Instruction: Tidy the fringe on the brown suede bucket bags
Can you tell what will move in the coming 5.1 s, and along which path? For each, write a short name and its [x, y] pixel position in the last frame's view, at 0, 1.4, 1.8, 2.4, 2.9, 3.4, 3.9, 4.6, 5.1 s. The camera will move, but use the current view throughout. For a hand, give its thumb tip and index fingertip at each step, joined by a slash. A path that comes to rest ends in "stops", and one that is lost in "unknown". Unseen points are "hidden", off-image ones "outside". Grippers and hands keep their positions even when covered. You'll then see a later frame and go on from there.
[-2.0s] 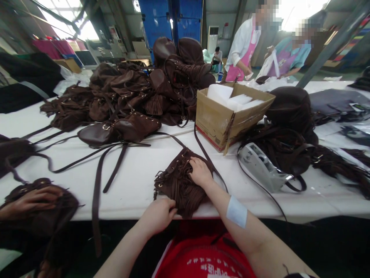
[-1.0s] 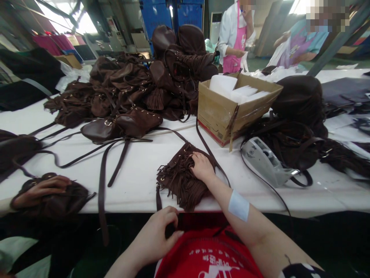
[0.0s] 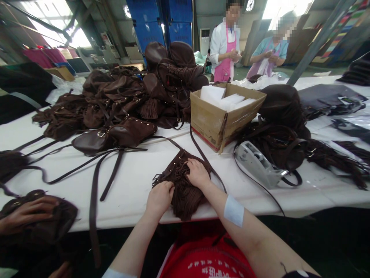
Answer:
left hand: [172, 187]/[173, 188] [177, 192]/[179, 192] [180, 207]/[180, 213] [174, 223]/[170, 233] [179, 197]/[180, 197] [176, 220]/[177, 223] [181, 225]/[182, 226] [173, 208]/[177, 214] [168, 222]/[174, 218]

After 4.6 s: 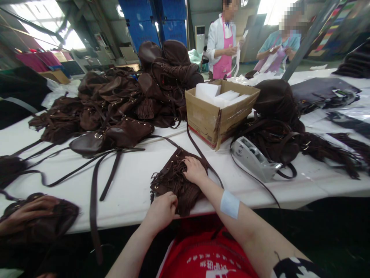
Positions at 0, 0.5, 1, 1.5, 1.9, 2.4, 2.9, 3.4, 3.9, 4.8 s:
left hand: [172, 205]/[175, 210] [166, 218]/[172, 214] [175, 217]/[174, 226] [176, 206]/[180, 193] [177, 194]/[182, 194] [171, 217]/[174, 222] [165, 231]/[169, 231] [158, 243]/[168, 237] [161, 244]/[162, 249] [171, 214]/[171, 231]

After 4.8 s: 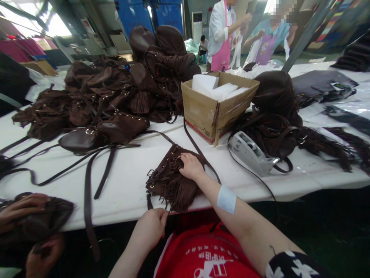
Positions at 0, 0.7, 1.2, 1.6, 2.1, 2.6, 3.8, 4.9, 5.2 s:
left hand: [168, 211]/[167, 227] [177, 189]/[182, 182] [154, 217]/[163, 216] [161, 230]/[168, 225] [162, 231]/[163, 229] [167, 232]/[167, 233] [173, 220]/[179, 225] [185, 249]/[182, 254] [182, 197]/[187, 188]

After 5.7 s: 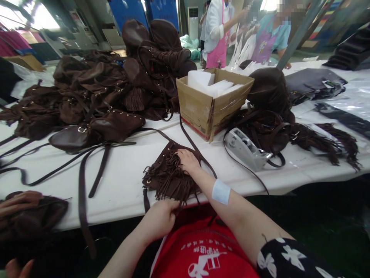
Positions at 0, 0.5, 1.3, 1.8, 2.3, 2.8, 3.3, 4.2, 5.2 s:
left hand: [170, 214]/[174, 219] [167, 230]/[173, 216] [179, 227]/[178, 235] [177, 225]/[180, 219] [187, 191]/[190, 189] [173, 207]/[177, 210] [177, 206]/[173, 214] [189, 193]/[195, 183] [179, 237]/[181, 243]

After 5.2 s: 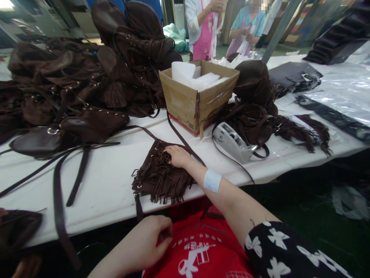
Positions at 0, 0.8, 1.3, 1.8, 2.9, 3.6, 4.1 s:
brown suede fringed bucket bag: [162, 172] [162, 171] [165, 173] [164, 177] [161, 193] [155, 196] [157, 190]
left hand: [167, 237]/[169, 242] [168, 210]/[166, 214] [158, 181]/[159, 169] [150, 174]/[152, 166] [157, 165]/[157, 157] [131, 160]/[126, 165] [146, 155]/[140, 161]
right hand: [168, 162]/[163, 152] [169, 160]/[163, 152] [169, 161]/[163, 152] [156, 264]/[146, 256] [150, 196]/[155, 190] [155, 173]/[154, 183] [157, 181]/[161, 182]

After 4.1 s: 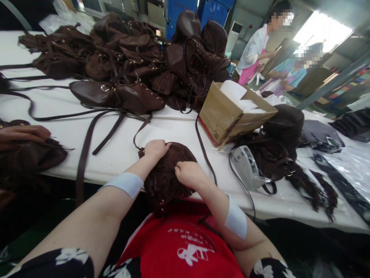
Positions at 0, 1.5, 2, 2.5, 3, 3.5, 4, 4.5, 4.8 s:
brown suede fringed bucket bag: [169, 177] [169, 179] [171, 178] [170, 180] [173, 179] [175, 178] [176, 177] stops
left hand: [171, 143]/[162, 145] [166, 145]/[162, 150] [165, 145]/[162, 151] [164, 147]/[161, 151] [169, 147]/[165, 152] [169, 154]/[164, 155] [166, 152]/[161, 158] stops
right hand: [178, 168]/[179, 171] [173, 191]/[177, 184] [197, 217]/[201, 217] [172, 163]/[170, 163] [193, 193]/[194, 196] [196, 173]/[194, 166] [178, 165]/[177, 165] [199, 176]/[203, 178] [168, 176]/[163, 164]

